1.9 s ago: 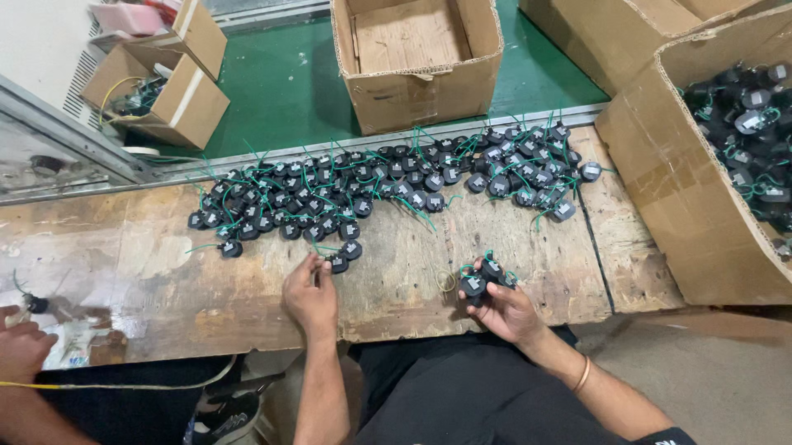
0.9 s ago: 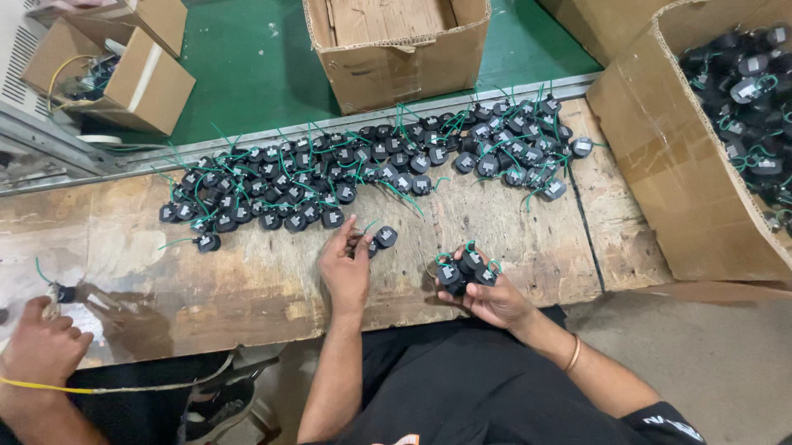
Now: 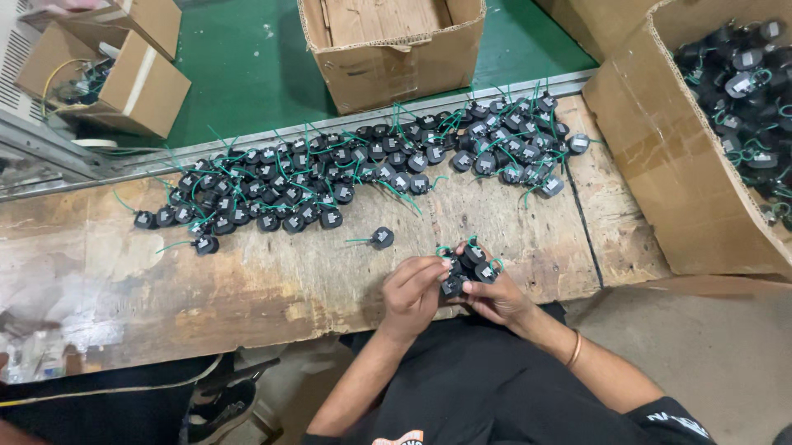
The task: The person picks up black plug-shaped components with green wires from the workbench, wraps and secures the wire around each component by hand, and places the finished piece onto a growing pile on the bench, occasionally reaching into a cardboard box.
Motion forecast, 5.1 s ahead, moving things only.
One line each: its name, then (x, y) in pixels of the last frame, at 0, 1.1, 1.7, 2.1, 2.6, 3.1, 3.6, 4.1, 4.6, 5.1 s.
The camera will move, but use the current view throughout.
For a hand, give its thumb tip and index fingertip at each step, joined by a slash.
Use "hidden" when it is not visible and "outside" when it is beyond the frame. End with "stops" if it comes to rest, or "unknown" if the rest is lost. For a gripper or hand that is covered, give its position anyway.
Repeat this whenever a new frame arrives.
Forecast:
bunch of black components with green wires: (470, 265) (656, 225) hidden hidden hidden hidden hidden hidden hidden hidden
black component with green wire: (382, 237) (382, 237) (395, 246) (446, 295) (454, 295) (450, 295) (459, 281) (457, 277) (459, 275) (459, 268)
left hand: (442, 269)/(443, 265) (367, 257)/(344, 233) (391, 256)/(391, 247) (431, 279)/(441, 273) (453, 285)/(445, 283) (377, 190)/(381, 184) (436, 265)/(435, 258) (414, 222)/(400, 221) (328, 182)/(332, 172) (338, 161)/(340, 156)
right hand: (467, 288)/(460, 252) (632, 256)/(657, 213) (499, 266)/(503, 201) (440, 311)/(428, 293) (447, 303)/(435, 294) (446, 301)/(426, 285) (438, 294)/(436, 269) (441, 290)/(441, 271) (446, 283)/(435, 268) (446, 281)/(438, 260)

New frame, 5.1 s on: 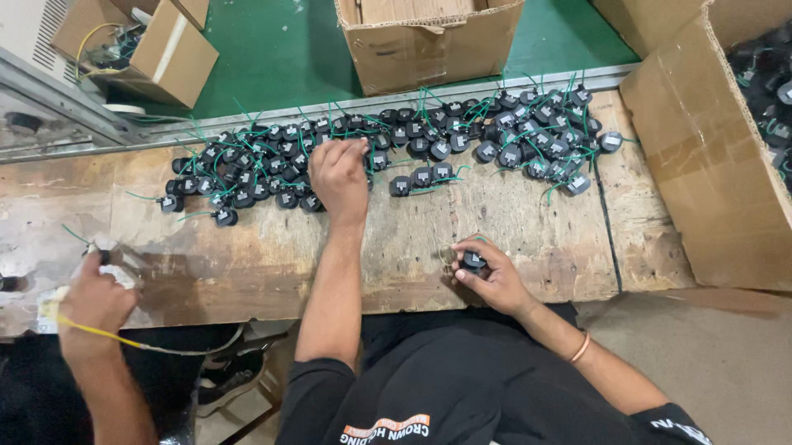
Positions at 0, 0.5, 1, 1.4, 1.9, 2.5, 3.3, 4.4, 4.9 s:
black component with green wire: (473, 261) (470, 275) (475, 278) (482, 254) (467, 262) hidden hidden hidden hidden
black component with green wire: hidden (452, 274) (459, 284) (501, 255) (490, 272) (456, 295) (463, 282) (480, 294) hidden
black component with green wire: hidden hidden hidden hidden (417, 253) (439, 288) (424, 300) (458, 288) hidden
left hand: (360, 143)/(362, 138) (441, 250)/(448, 247) (458, 271)/(442, 264) (354, 144)/(340, 137) (408, 220)/(408, 211) (434, 268)/(432, 268) (422, 287)/(429, 276) (419, 286)/(412, 275) (314, 244)/(301, 235)
right hand: (459, 273)/(453, 251) (451, 294)/(446, 259) (449, 296)/(460, 269) (485, 270)/(494, 242) (468, 290)/(456, 254) (433, 309)/(429, 278) (436, 289)/(439, 265) (453, 308)/(453, 281) outside

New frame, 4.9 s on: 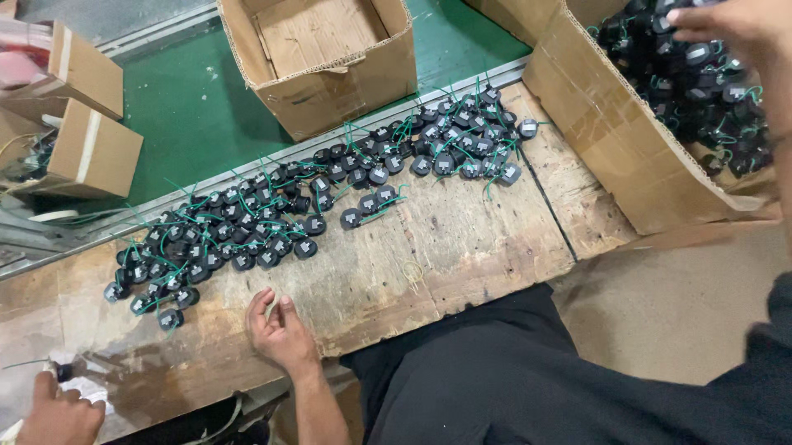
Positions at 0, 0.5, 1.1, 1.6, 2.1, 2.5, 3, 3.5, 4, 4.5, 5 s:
black component with green wire: hidden hidden hidden (328, 319) (429, 294) (430, 299) (437, 281) (445, 287) hidden hidden hidden
black component with green wire: (304, 248) (304, 248) (322, 247) (321, 246) (321, 246) (321, 246) (338, 268) (432, 289) (432, 304) (434, 284) (433, 295)
black component with green wire: hidden hidden (280, 249) (280, 249) (280, 249) (280, 249) (280, 249) (280, 249) (280, 249) (280, 249) (329, 276)
black component with green wire: hidden hidden (247, 261) (247, 261) (247, 261) (247, 261) (247, 261) (247, 261) (247, 261) (290, 255) (328, 250)
left hand: (285, 295)/(270, 289) (325, 270)/(302, 253) (337, 268)/(335, 254) (325, 308)/(318, 296) (414, 296)/(417, 287) (422, 294)/(410, 286) (350, 261)/(336, 255) (426, 272)/(422, 269) (433, 294)/(413, 291) (299, 250)/(283, 243) (316, 272)/(318, 252)
right hand: (657, 23)/(661, 12) (628, 60)/(620, 32) (435, 318)/(422, 308) (428, 301)/(412, 274) (422, 313)/(414, 294) (421, 313)/(417, 290) (427, 295)/(417, 275) (427, 302)/(416, 272) (433, 319)/(425, 298) (427, 300)/(418, 248) (424, 306)/(413, 304)

